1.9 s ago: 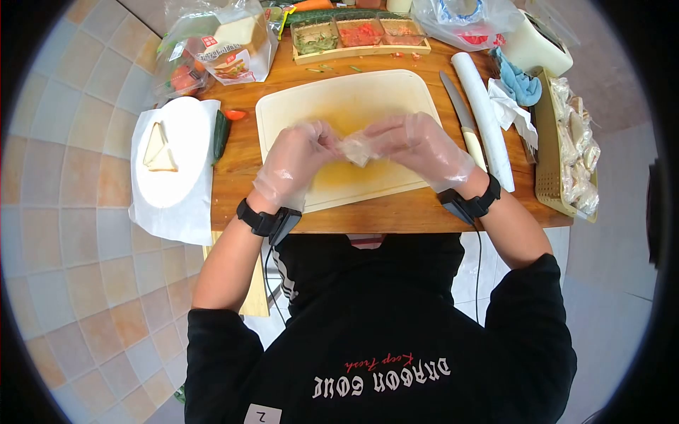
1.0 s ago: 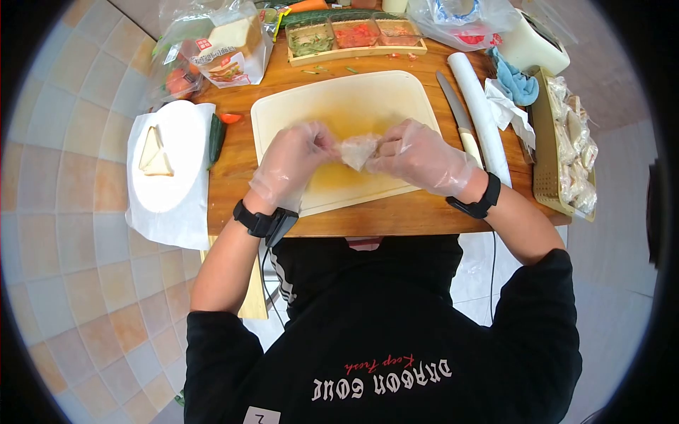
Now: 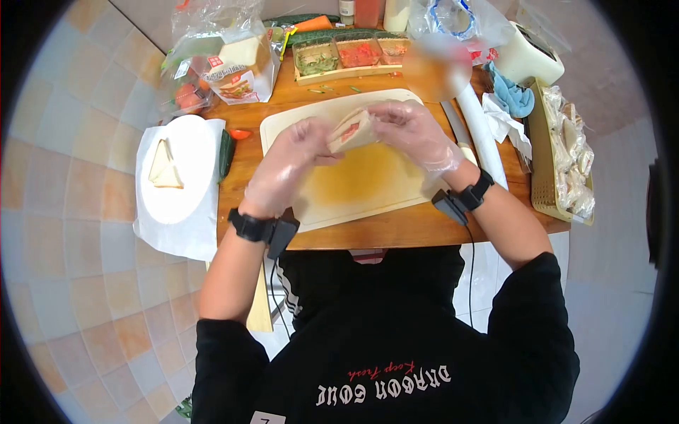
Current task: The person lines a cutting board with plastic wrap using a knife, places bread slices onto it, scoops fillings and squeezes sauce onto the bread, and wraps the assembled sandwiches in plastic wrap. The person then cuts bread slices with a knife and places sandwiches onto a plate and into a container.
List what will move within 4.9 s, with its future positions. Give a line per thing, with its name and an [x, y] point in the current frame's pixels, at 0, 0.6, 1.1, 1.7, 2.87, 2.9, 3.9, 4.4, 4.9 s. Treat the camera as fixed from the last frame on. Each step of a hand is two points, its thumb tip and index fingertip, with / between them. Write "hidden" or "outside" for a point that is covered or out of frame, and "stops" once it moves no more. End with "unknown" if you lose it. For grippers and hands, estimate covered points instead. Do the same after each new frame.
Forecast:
plastic-wrapped triangular sandwich: [351, 130] [379, 158] [440, 157] [516, 178] [560, 148] [560, 148] [563, 148] [560, 150] [557, 152]
left hand: [335, 139]/[338, 134] [390, 187]/[368, 126] [449, 174]/[416, 123] [511, 178]/[485, 138] [513, 148]/[493, 130] [511, 148]/[491, 130] [468, 151]/[459, 154] [473, 155]/[451, 134] [467, 164]/[448, 154]
right hand: [369, 131]/[358, 119] [397, 176]/[393, 135] [437, 176]/[476, 135] [516, 203]/[527, 191] [563, 151]/[562, 147] [563, 152]/[563, 148] [570, 153]/[561, 129] [567, 160]/[557, 134] [562, 165]/[554, 139]

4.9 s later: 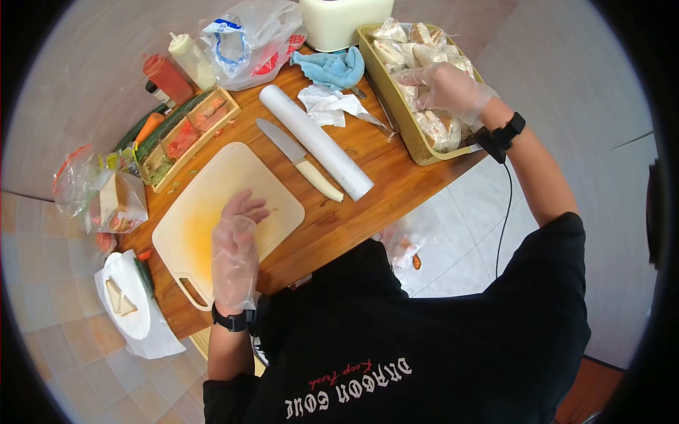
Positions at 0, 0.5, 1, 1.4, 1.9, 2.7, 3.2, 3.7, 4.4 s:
left hand: [241, 227]/[255, 204] [239, 224]/[248, 196] [241, 232]/[250, 200] [253, 223]/[258, 208] [253, 223]/[252, 198] [244, 233]/[248, 203] [231, 244]/[238, 210] [234, 241]/[241, 209] [216, 240]/[226, 213]
right hand: [427, 101]/[402, 81] [413, 96]/[405, 80] [435, 92]/[413, 75] [421, 96]/[408, 92] [428, 89]/[426, 87] [411, 94]/[406, 83] [491, 91]/[492, 88] [463, 114]/[468, 106] [460, 110]/[460, 105]

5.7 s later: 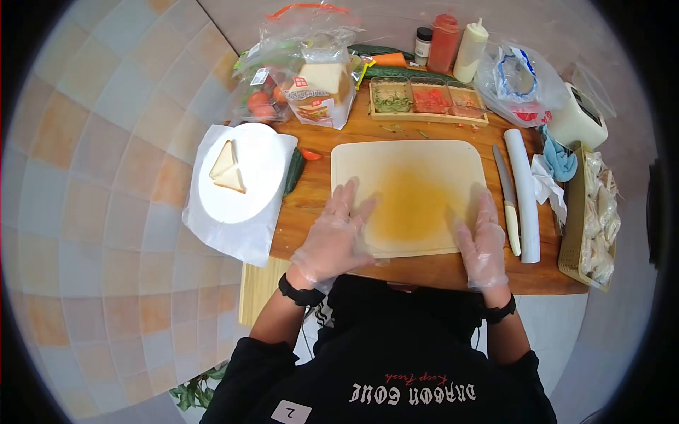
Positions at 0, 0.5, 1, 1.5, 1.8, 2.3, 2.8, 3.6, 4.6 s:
roll of plastic wrap: [525, 193] [525, 193] [524, 193] [531, 192] [513, 182] [441, 184] [445, 195] [435, 205] [450, 197]
left hand: [370, 259]/[375, 198] [388, 230]/[386, 171] [396, 134]/[398, 150] [399, 134]/[402, 155] [443, 175]/[453, 174] [426, 166]/[429, 172] [417, 159]/[416, 179] [404, 120]/[410, 141] [390, 117]/[390, 135]
right hand: [462, 227]/[483, 192] [492, 238]/[500, 213] [530, 218]/[538, 206] [529, 203]/[535, 189] [508, 215]/[507, 188] [431, 244]/[436, 197] [441, 249]/[439, 207] [428, 263]/[429, 217] [479, 236]/[442, 211]

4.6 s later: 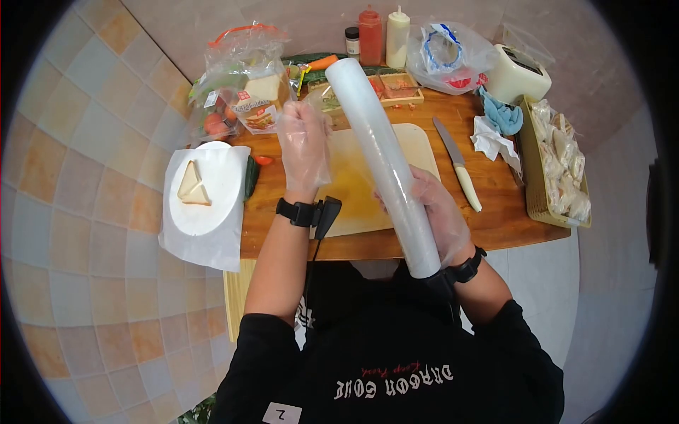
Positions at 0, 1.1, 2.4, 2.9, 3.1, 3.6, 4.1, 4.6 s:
roll of plastic wrap: [386, 163] [394, 129] [370, 172] [368, 172] [359, 169] [363, 164] [370, 152] [376, 145]
left hand: [312, 103]/[317, 120] [379, 195]/[385, 207] [327, 123]/[342, 131] [307, 126]/[320, 135] [303, 125]/[313, 138] [294, 128]/[304, 139] [323, 188]/[298, 173] [363, 216]/[365, 230]
right hand: [413, 184]/[378, 175] [398, 155]/[391, 128] [360, 202]/[362, 174] [371, 188]/[361, 173] [359, 182]/[353, 172] [368, 170]/[354, 171] [377, 155]/[365, 155] [383, 157]/[373, 144]

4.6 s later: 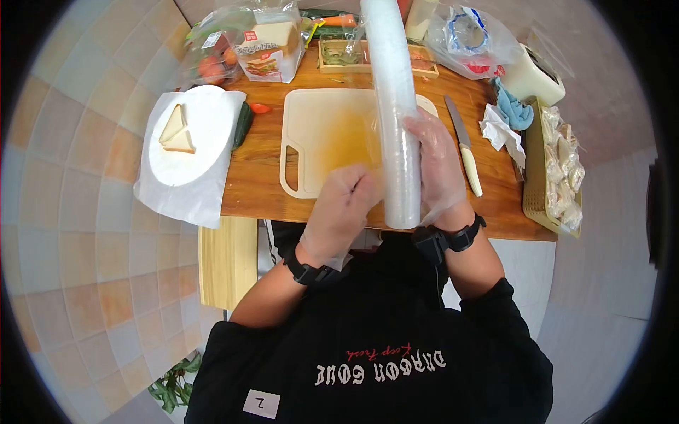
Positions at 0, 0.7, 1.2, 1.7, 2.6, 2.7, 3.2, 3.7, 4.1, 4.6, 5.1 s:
roll of plastic wrap: [398, 106] [384, 113] [382, 122] [357, 123] [337, 132] [337, 134] [356, 136] [368, 108] [382, 100] [343, 134] [336, 137]
left hand: [372, 179]/[371, 195] [311, 133]/[331, 134] [333, 88]/[351, 102] [304, 84]/[313, 97] [300, 69]/[304, 81] [301, 68]/[306, 81] [266, 75]/[270, 86] [282, 128]/[305, 124] [330, 134]/[342, 148] [274, 153]/[281, 177] [281, 160]/[271, 178]
right hand: [406, 119]/[391, 105] [392, 127]/[378, 118] [397, 130]/[377, 125] [342, 126]/[345, 119] [318, 145]/[343, 121] [319, 148]/[343, 124] [345, 146]/[349, 131] [364, 105]/[355, 104] [383, 91]/[367, 104] [326, 122]/[333, 122] [322, 135]/[349, 102]

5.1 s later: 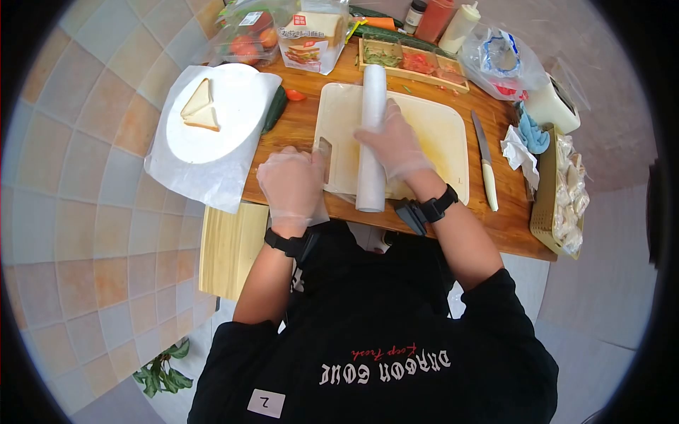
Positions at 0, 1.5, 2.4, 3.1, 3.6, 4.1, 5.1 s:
roll of plastic wrap: [372, 136] [411, 143] [432, 147] [437, 148] [434, 148] [433, 145] [437, 150]
kitchen knife with cream handle: [485, 159] [485, 159] [485, 159] [485, 159] [485, 158] [499, 165] [439, 115]
left hand: [315, 150]/[301, 168] [351, 132]/[343, 100] [362, 122]/[354, 88] [398, 109]/[418, 96] [418, 107]/[429, 113] [397, 97]/[422, 90] [373, 171]/[367, 127]
right hand: [358, 132]/[386, 104] [403, 129]/[404, 115] [415, 143]/[423, 126] [426, 139]/[429, 133] [483, 168]/[492, 159] [491, 176]/[501, 155] [429, 134]/[431, 122]

